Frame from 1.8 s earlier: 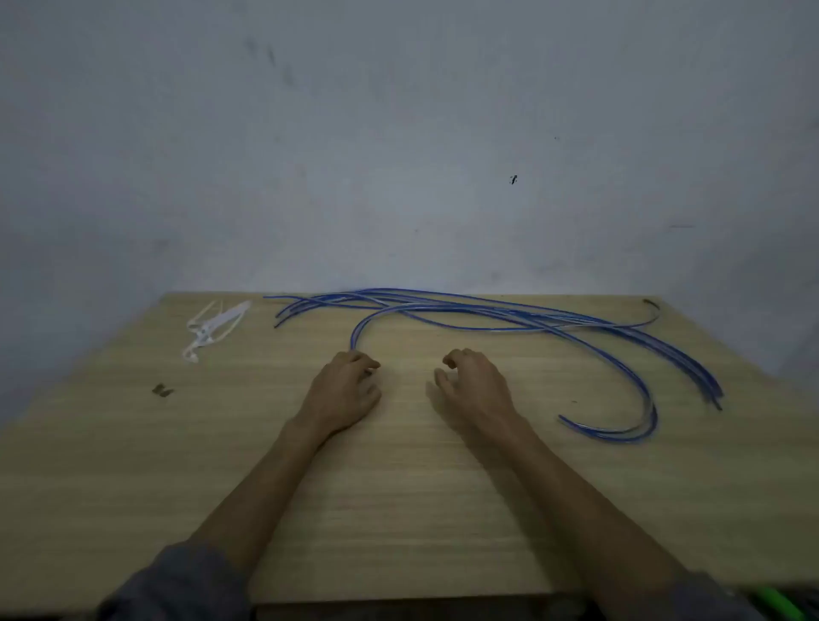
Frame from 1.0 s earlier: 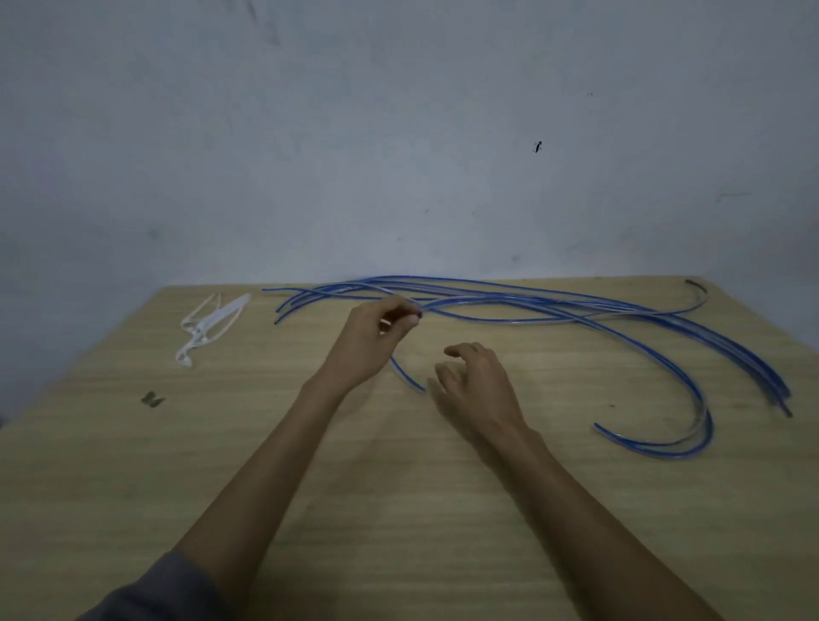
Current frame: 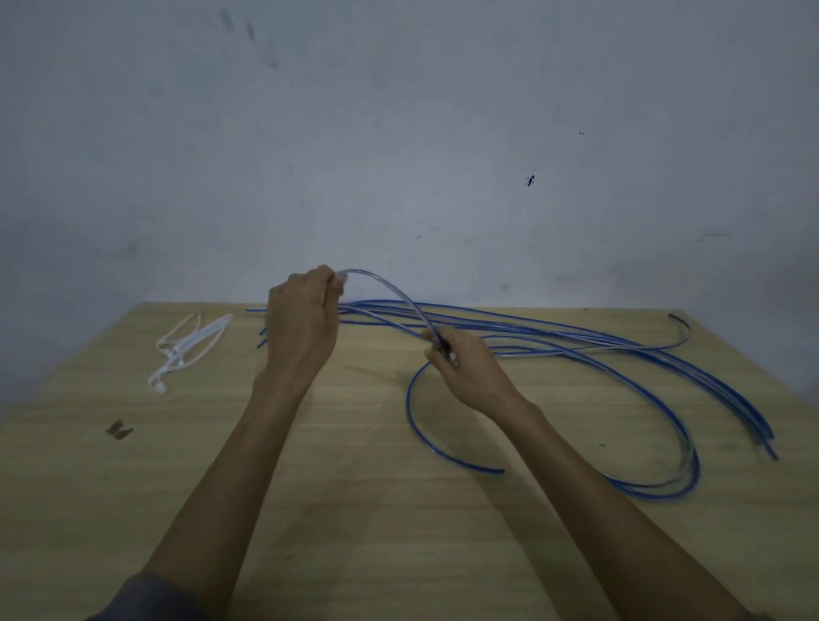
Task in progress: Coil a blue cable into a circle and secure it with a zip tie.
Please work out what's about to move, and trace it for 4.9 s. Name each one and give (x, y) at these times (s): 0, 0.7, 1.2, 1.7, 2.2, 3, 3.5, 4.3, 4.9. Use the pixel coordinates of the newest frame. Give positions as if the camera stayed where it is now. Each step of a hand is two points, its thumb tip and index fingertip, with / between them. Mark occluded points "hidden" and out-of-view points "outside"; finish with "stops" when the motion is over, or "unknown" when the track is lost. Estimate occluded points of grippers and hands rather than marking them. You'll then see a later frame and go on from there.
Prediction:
blue cable: (438, 339) (416, 338) (400, 354) (375, 235) (401, 314) (365, 345) (411, 343) (394, 361) (434, 331)
left hand: (337, 272)/(336, 293) (394, 325)/(402, 327) (323, 279)/(322, 280) (284, 300)/(264, 287) (311, 321)/(310, 307) (351, 304)/(365, 298) (367, 290)/(370, 288) (363, 270)/(418, 308) (451, 336)/(431, 344)
right hand: (430, 346)/(421, 336) (368, 225)/(355, 220) (420, 373)/(407, 358) (392, 229)/(383, 223) (438, 303)/(427, 302) (362, 366)/(361, 380) (439, 396)/(430, 385) (414, 372)/(427, 401) (465, 328)/(459, 345)

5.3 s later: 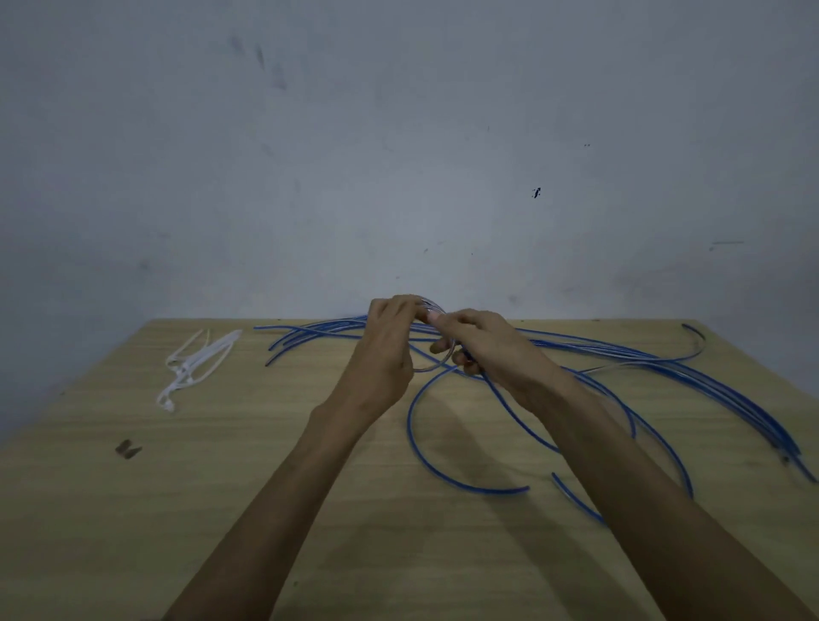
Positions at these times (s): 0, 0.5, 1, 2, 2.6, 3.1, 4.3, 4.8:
blue cable: (448, 352) (439, 354) (398, 313) (423, 343) (410, 348) (347, 299) (376, 338) (338, 375)
left hand: (382, 349)/(426, 318) (412, 310)/(425, 337) (345, 264)/(354, 271) (401, 293)/(391, 332) (379, 290)/(375, 320) (299, 270)/(309, 282) (354, 305)/(361, 311) (340, 340)/(343, 340)
right hand: (435, 311)/(431, 329) (444, 325)/(432, 315) (443, 371)/(446, 396) (435, 295)/(431, 314) (402, 298)/(393, 304) (401, 374)/(378, 359) (392, 346)/(394, 365) (346, 338)/(362, 370)

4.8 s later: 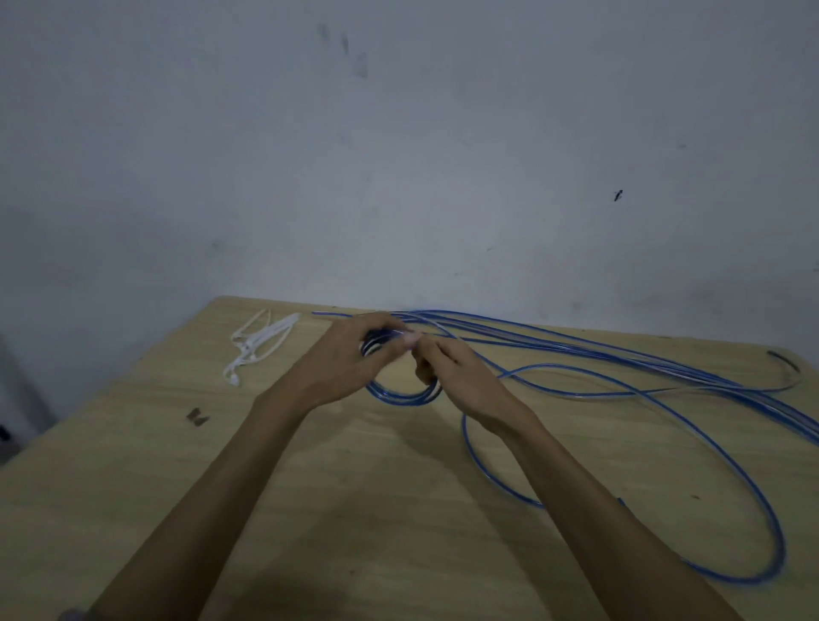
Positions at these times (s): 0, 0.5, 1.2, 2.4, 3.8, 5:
blue cable: (403, 369) (355, 390) (267, 386) (319, 362) (411, 389) (403, 390)
white zip tie: hidden hidden hidden (324, 332) (408, 337) (390, 346)
left hand: (408, 334)/(409, 335) (347, 350)/(350, 366) (261, 344)/(259, 363) (300, 326)/(298, 343) (392, 340)/(403, 361) (386, 342)/(396, 334)
right hand: (413, 333)/(427, 366) (353, 353)/(353, 342) (270, 339)/(268, 353) (338, 334)/(337, 333) (401, 339)/(412, 340) (395, 344)/(389, 344)

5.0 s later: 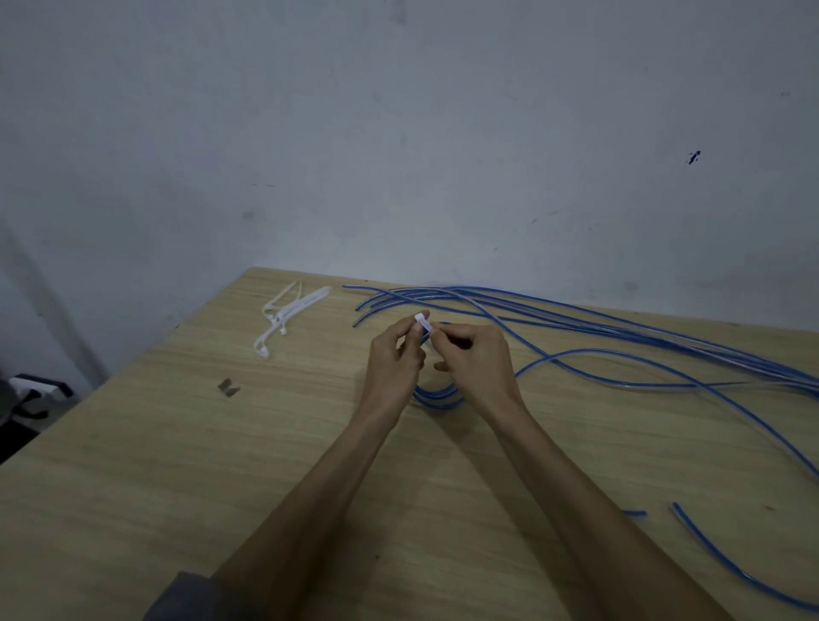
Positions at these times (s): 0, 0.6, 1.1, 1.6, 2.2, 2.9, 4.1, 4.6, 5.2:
blue cable: (436, 371) (449, 379) (477, 404) (476, 403) (450, 390) (434, 379) (418, 381) stops
white zip tie: (424, 324) (445, 330) (482, 340) (479, 332) (448, 319) (411, 323) (402, 330) stops
left hand: (420, 320)/(430, 311) (436, 328)/(452, 335) (474, 347)/(490, 352) (469, 343)/(487, 357) (431, 332)/(442, 354) (411, 313)/(419, 342) (395, 312)/(406, 349) (401, 315)/(408, 354) (403, 319)/(409, 353)
right hand: (429, 322)/(423, 322) (439, 309)/(436, 320) (477, 296)/(475, 308) (488, 286)/(481, 298) (454, 306)/(438, 306) (442, 310)/(432, 354) (431, 325)/(426, 336) (435, 330)/(429, 358) (430, 326)/(425, 346)

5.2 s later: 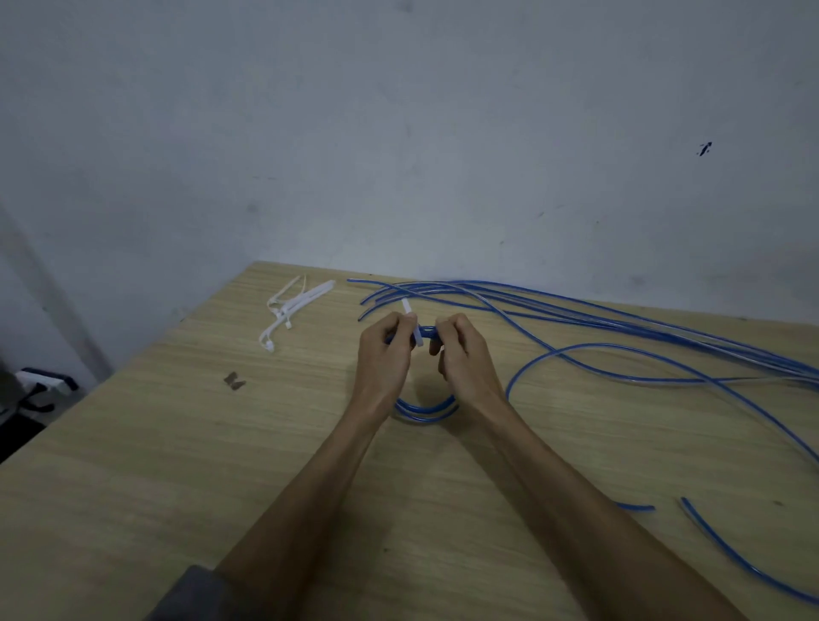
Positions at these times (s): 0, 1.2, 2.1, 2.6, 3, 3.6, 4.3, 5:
blue cable: (424, 375) (436, 374) (434, 383) (433, 392) (420, 398) (415, 363) (422, 369) (341, 370)
white zip tie: (413, 323) (429, 312) (428, 322) (412, 320) (401, 319) (404, 302) (401, 308) (311, 302)
left hand: (410, 312)/(416, 346) (400, 314)/(407, 335) (408, 326)/(428, 330) (415, 326)/(429, 329) (401, 320)/(414, 325) (393, 316)/(409, 338) (404, 326)/(416, 343) (310, 323)/(325, 344)
right hand: (437, 319)/(431, 340) (429, 322)/(426, 327) (431, 327)/(425, 333) (418, 336)/(417, 347) (414, 340)/(409, 352) (436, 321)/(422, 335) (427, 335)/(422, 319) (340, 322)/(331, 328)

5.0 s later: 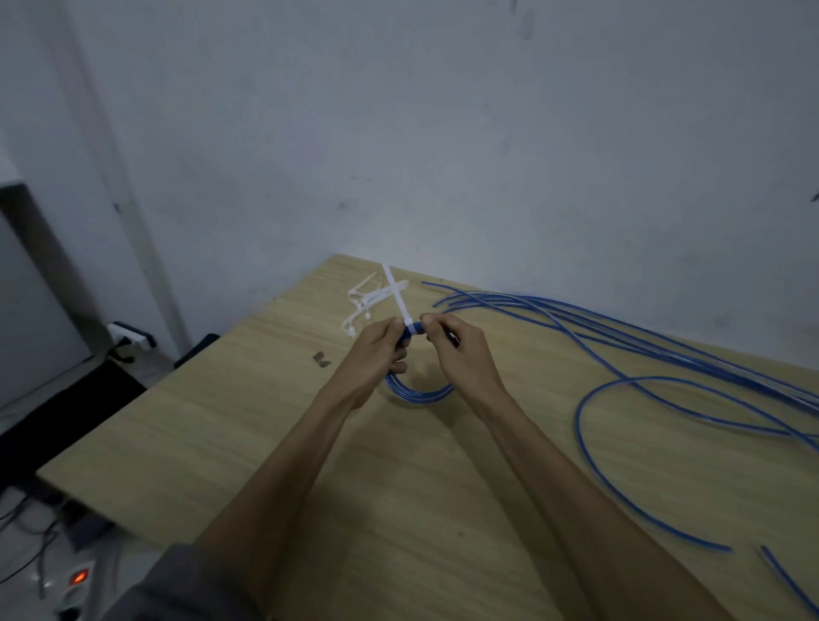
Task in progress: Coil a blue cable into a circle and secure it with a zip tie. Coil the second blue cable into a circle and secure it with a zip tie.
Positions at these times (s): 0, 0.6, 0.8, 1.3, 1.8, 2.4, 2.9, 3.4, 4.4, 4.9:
blue cable: (421, 364) (272, 362) (271, 358) (267, 347) (259, 347) stops
blue cable: (742, 401) (742, 401) (742, 401) (742, 401) (742, 401) outside outside (791, 447) (788, 481) (725, 469)
white zip tie: (399, 298) (247, 308) (248, 320) (241, 319) stops
left hand: (400, 317)/(412, 338) (235, 324)/(248, 334) (241, 335)/(253, 335) (239, 328)/(234, 326) (381, 332)/(386, 331) (552, 425)/(597, 412) (632, 392)/(609, 408) (640, 385)/(655, 391) (642, 385)/(653, 375) (590, 339)/(614, 360)
right hand: (428, 319)/(416, 324) (290, 334)/(284, 321) (289, 330)/(282, 325) (292, 322)/(289, 326) (413, 342)/(408, 347) (616, 491)/(615, 484) (725, 404)/(721, 393) (738, 372)/(736, 363) (657, 409)/(644, 418) (601, 439)/(604, 417)

